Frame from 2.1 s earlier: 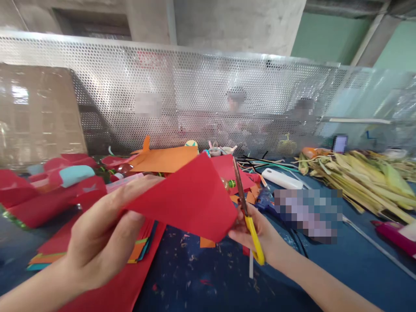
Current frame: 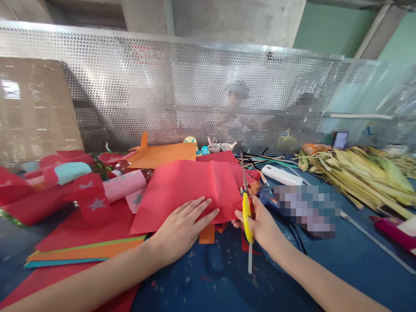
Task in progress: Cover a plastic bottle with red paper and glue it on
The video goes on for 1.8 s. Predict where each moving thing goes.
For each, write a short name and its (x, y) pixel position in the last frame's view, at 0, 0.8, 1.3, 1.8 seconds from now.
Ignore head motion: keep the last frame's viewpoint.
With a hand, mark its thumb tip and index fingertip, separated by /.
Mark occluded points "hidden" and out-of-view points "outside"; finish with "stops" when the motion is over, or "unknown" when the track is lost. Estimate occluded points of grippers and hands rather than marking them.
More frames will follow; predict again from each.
red paper sheet: (188, 192) (188, 193) (201, 185) (195, 172)
scissors with yellow and red handles: (246, 204) (249, 204) (252, 204) (254, 207)
left hand: (192, 223)/(216, 211) (218, 253)/(225, 250) (199, 205)/(204, 202) (197, 195)/(195, 208)
right hand: (230, 212)/(240, 202) (233, 208)/(240, 202) (232, 210)/(240, 204) (241, 200)/(240, 208)

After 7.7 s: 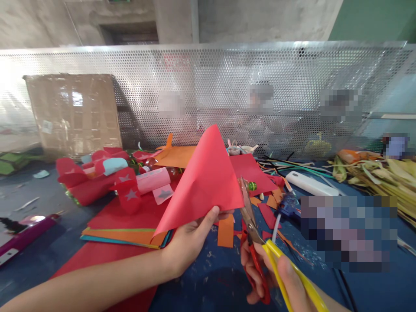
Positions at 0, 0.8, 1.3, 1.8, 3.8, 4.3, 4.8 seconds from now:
red paper sheet: (204, 182) (204, 180) (205, 180) (205, 179) (205, 199) stops
left hand: (219, 208)/(225, 212) (219, 207)/(227, 213) (218, 209)/(226, 216) (218, 208)/(227, 214) (223, 234)/(222, 228) (223, 234)/(224, 229) (220, 245)/(217, 230)
right hand: (261, 244)/(241, 268) (264, 255)/(244, 270) (276, 254)/(248, 264) (270, 253)/(251, 263) (289, 251)/(250, 261) (296, 261)/(254, 270) (283, 257)/(259, 275)

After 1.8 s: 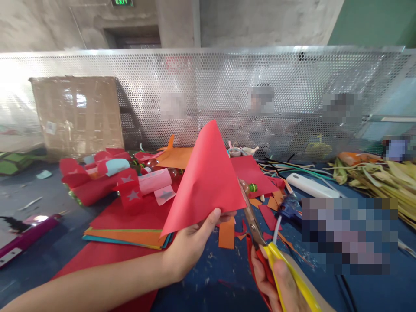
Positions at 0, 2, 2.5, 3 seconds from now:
red paper sheet: (207, 180) (207, 200) stops
left hand: (219, 209)/(228, 215) (224, 234)/(223, 229) (225, 235)/(225, 230) (221, 245)/(218, 231)
right hand: (271, 254)/(252, 264) (290, 251)/(252, 262) (296, 261)/(255, 271) (283, 258)/(260, 276)

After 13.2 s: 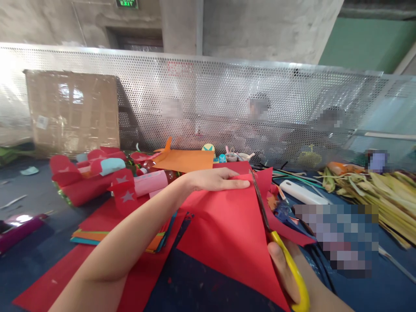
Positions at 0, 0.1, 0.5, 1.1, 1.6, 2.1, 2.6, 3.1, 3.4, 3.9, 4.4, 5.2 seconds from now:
red paper sheet: (231, 225) (230, 225) (230, 226) (223, 215) (208, 170) (212, 173) (204, 199) (229, 216) (217, 221) (237, 220) (232, 222) (228, 222)
scissors with yellow and red handles: hidden hidden (270, 235) (269, 225) (258, 249) (260, 281) stops
left hand: (254, 183)/(251, 197) (252, 185)/(249, 199) (251, 190)/(250, 200) (235, 166)/(232, 178) (178, 113)/(185, 120) (195, 127)/(199, 132) (226, 144)/(233, 156) (216, 164)/(214, 170) (198, 179)/(198, 179) (213, 190)/(220, 179) (216, 192)/(217, 180) (212, 196)/(217, 182)

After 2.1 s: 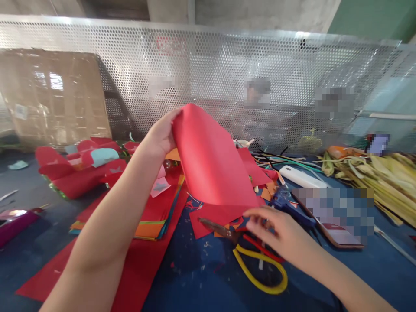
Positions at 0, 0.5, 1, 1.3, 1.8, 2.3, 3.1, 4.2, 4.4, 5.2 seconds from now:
red paper sheet: (209, 160) (202, 188) (228, 203) (216, 208) (236, 206) (231, 208) (227, 209) (231, 205) (232, 201) (222, 208)
left hand: (188, 111)/(194, 116) (223, 128)/(232, 141) (213, 151)/(212, 158) (195, 167)/(196, 168) (212, 178)/(218, 167) (214, 180)/(215, 168) (210, 184)/(215, 170) (219, 159)/(222, 151) (217, 163)/(219, 157) (210, 174)/(217, 173)
right hand: (249, 223)/(246, 222) (262, 199)/(254, 183) (255, 198)/(256, 187) (251, 208)/(247, 201) (267, 201)/(259, 192) (261, 204)/(252, 197) (256, 207)/(249, 198) (267, 192)/(265, 182) (268, 193)/(266, 184) (257, 212)/(246, 201)

